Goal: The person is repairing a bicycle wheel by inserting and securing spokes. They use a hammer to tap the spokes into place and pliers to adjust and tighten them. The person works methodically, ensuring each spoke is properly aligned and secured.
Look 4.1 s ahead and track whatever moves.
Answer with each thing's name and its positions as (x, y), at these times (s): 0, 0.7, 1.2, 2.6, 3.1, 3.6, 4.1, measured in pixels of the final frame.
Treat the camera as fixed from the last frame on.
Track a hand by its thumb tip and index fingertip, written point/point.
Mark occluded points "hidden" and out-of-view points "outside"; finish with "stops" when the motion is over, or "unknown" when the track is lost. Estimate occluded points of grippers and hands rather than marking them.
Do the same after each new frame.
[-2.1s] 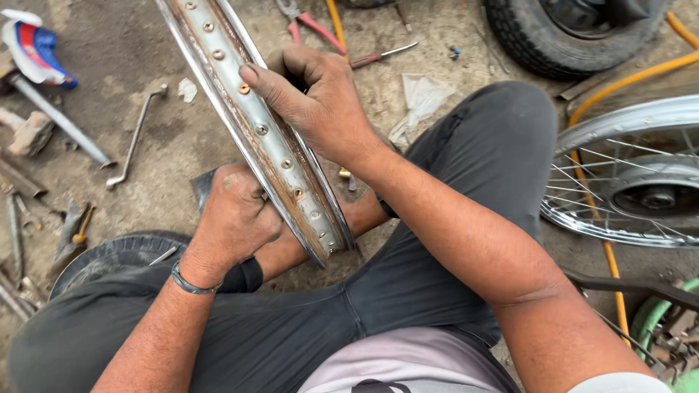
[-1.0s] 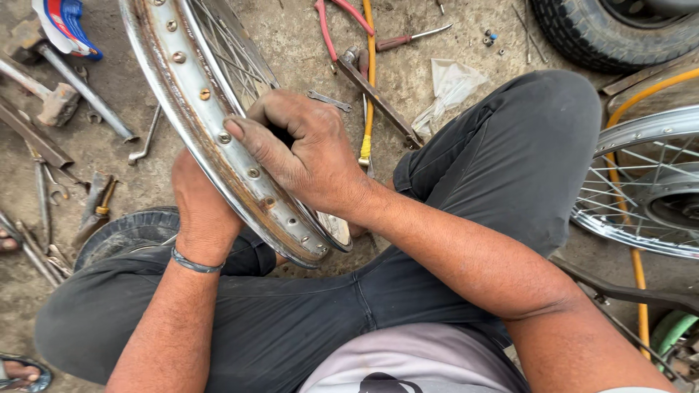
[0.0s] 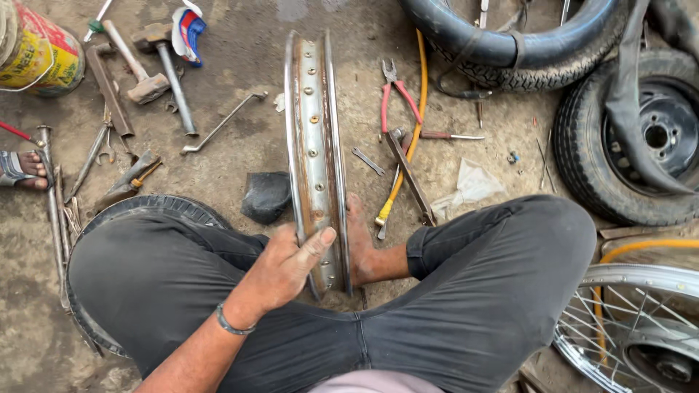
rusty spoked wheel with beige hub: (317, 164) (288, 172) (230, 193) (216, 200) (226, 198) (236, 195) (245, 200)
small clear plastic bag: (470, 186) (470, 186) (470, 186) (437, 169) (434, 168) (444, 174) hidden
left hand: (330, 230)/(325, 248) (250, 194)/(263, 199) (140, 225)/(155, 222) (126, 242)/(129, 226) unknown
right hand: (307, 243)/(314, 250) (329, 235)/(335, 237) (527, 201)/(529, 205) (440, 207)/(447, 205) (482, 200)/(485, 201) (466, 217)/(470, 218) (508, 168)/(516, 179)

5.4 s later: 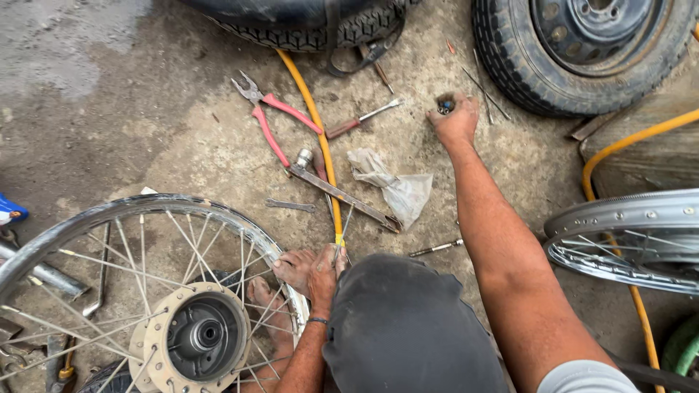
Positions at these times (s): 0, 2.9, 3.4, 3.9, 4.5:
rusty spoked wheel with beige hub: (180, 327) (180, 327) (180, 327) (180, 327) (183, 343)
loose silver spoke: (346, 224) (361, 217) (357, 204) (381, 188) (483, 120)
left hand: (339, 249)/(334, 246) (354, 238)/(346, 237) (346, 235)/(345, 225) (319, 326)/(305, 304) outside

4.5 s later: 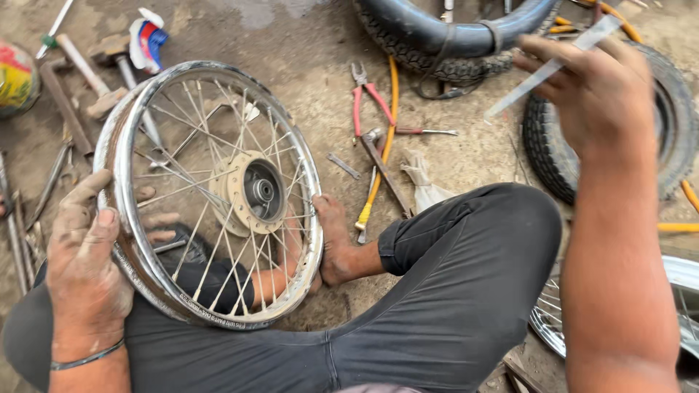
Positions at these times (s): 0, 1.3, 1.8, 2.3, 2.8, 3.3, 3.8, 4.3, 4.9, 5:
rusty spoked wheel with beige hub: (218, 196) (192, 181) (209, 170) stops
loose silver spoke: (552, 68) (339, 113) (335, 127) (296, 224) (226, 198) (234, 196) (262, 203) (251, 188) (264, 202) (271, 199)
left hand: (111, 207)/(106, 174) (38, 140)/(28, 137) (102, 151)/(109, 137) (261, 184)/(263, 178) (171, 155)/(179, 185) (176, 158)/(187, 189) (235, 188)/(232, 209) (214, 169)/(220, 205) (239, 171)/(239, 198) (248, 174)/(241, 201)
right hand: (573, 57)/(555, 50) (354, 133)/(357, 131) (340, 145)/(339, 152) (281, 218)/(295, 213) (285, 225)/(309, 234) (290, 220)/(309, 226) (289, 225)/(293, 217) (284, 208)/(289, 197) (286, 221)/(291, 222) (287, 220)/(302, 217)

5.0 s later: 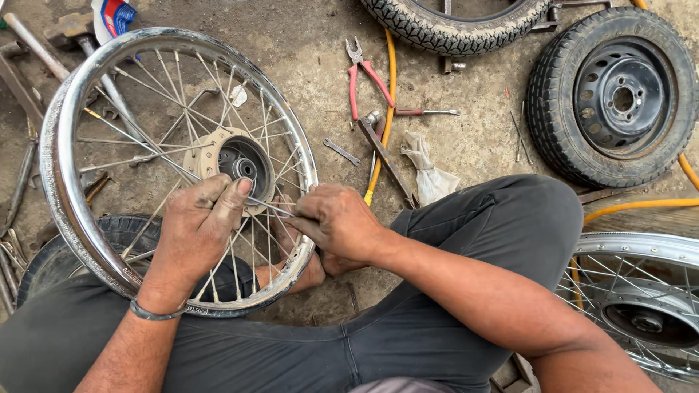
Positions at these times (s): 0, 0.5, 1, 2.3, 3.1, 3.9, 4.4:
rusty spoked wheel with beige hub: (197, 169) (197, 169) (197, 169) (197, 169) (197, 169) (197, 169) (229, 174)
loose silver spoke: (270, 206) (265, 206) (265, 197) (260, 202) (251, 195) (282, 198) (293, 202)
left hand: (244, 182)/(238, 211) (242, 173)/(236, 198) (236, 176)/(227, 204) (235, 170)/(217, 200) (220, 173)/(203, 196) outside (159, 179)/(160, 175)
right hand: (288, 226)/(304, 222) (288, 222)/(302, 216) (290, 211)/(289, 204) (287, 213)/(294, 210) (282, 211)/(298, 205) (309, 205)/(298, 195) (315, 208)/(309, 199)

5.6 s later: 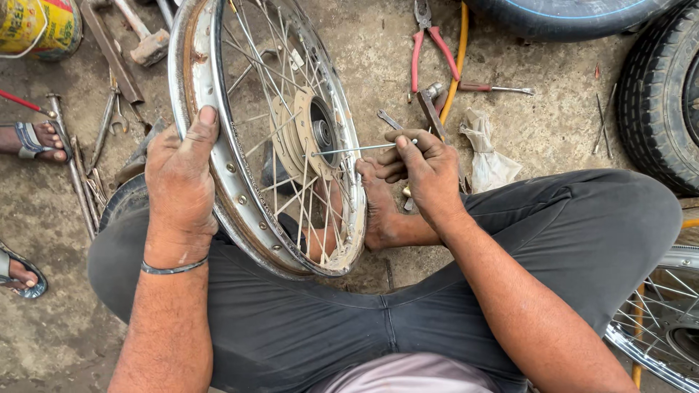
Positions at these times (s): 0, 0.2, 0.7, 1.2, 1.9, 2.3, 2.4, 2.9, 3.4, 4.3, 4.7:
rusty spoked wheel with beige hub: (278, 131) (274, 134) (266, 138) (270, 135) (279, 125) (276, 125) (277, 124) (273, 129) (283, 122) (268, 136) (263, 128)
loose silver spoke: (364, 147) (360, 150) (346, 151) (334, 156) (351, 152) (332, 153) (332, 152) (319, 156) (333, 154) (316, 166) (307, 158)
left hand: (204, 112)/(225, 121) (195, 111)/(216, 120) (201, 111)/(222, 121) (228, 113)/(253, 115) (227, 112)/(249, 109) (227, 111)/(250, 107) (231, 114)/(253, 108) (228, 115)/(253, 123) (239, 116)/(262, 126) (276, 153)/(258, 144) (270, 146)/(262, 152)
right hand: (399, 140)/(386, 137) (395, 146)/(383, 140) (408, 133)/(390, 157) (408, 130)/(406, 169) (461, 101)/(435, 156) (442, 104)/(422, 159) (438, 103)/(417, 159) (356, 147)/(376, 186) (404, 125)/(407, 172) (346, 136)/(339, 137) (338, 135)/(333, 131)

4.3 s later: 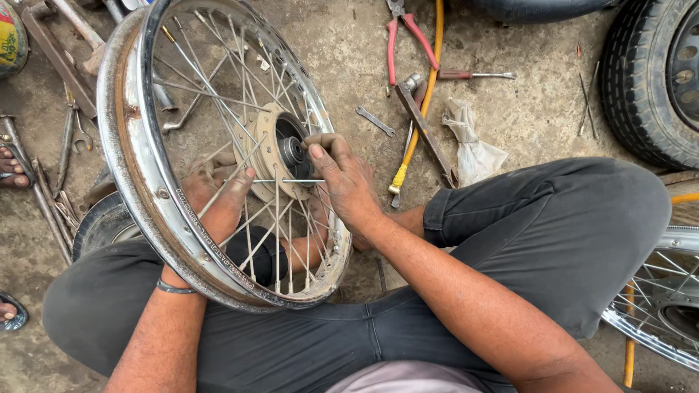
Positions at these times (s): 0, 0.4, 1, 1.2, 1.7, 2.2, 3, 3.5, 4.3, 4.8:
rusty spoked wheel with beige hub: (235, 153) (228, 145) (237, 154) (242, 160) (281, 156) (261, 123) (271, 140) (271, 139) (297, 149) (288, 136)
red-handled pliers: (404, 31) (404, 31) (401, 9) (395, 23) (407, 4) (391, 172) (361, 162) (389, 161) (387, 165) (401, 169)
loose silver spoke: (288, 181) (278, 173) (291, 196) (297, 213) (321, 173) (316, 147) (310, 155) (302, 155) (335, 157) (336, 155)
left hand: (244, 172)/(225, 163) (237, 164)/(230, 170) (243, 177)/(233, 182) (246, 175)/(239, 181) (241, 159)/(247, 165) (233, 156)/(247, 154) (233, 158)/(256, 136) (248, 161)/(258, 141) (270, 174)/(269, 163) (274, 178)/(273, 163)
right hand: (315, 148)/(310, 147) (307, 148)/(303, 140) (377, 59)/(415, 19) (385, 72)/(415, 37) (390, 57)/(421, 41) (368, 198)/(368, 188) (357, 206)/(365, 180) (366, 193)/(381, 170) (366, 196)/(367, 185) (377, 183)/(377, 186)

